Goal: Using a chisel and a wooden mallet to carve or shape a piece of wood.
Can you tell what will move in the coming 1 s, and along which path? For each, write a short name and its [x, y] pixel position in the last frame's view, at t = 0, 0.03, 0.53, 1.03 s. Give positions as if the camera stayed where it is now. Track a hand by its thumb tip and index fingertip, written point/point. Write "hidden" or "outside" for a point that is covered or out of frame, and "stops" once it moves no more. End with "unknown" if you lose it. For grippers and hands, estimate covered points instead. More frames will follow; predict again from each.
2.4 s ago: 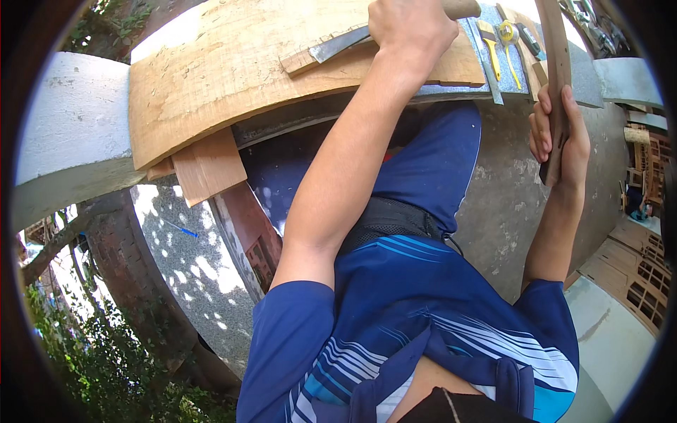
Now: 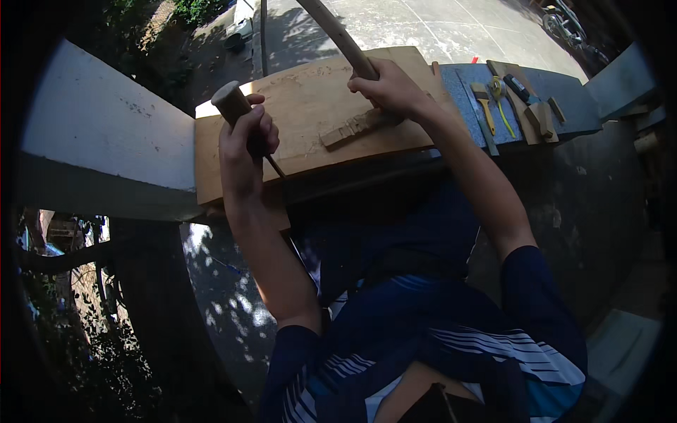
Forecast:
wood-handled chisel: [252, 132] [249, 122] [275, 114] [274, 112]
long wooden mallet stick: [347, 44] [352, 47] [369, 82] [376, 96]
left hand: [270, 106]/[273, 104] [244, 98]/[257, 87] [259, 69]/[260, 82] [246, 69]/[249, 87]
right hand: [347, 88]/[356, 90] [351, 84]/[358, 87] [361, 96]/[362, 103] [361, 96]/[362, 104]

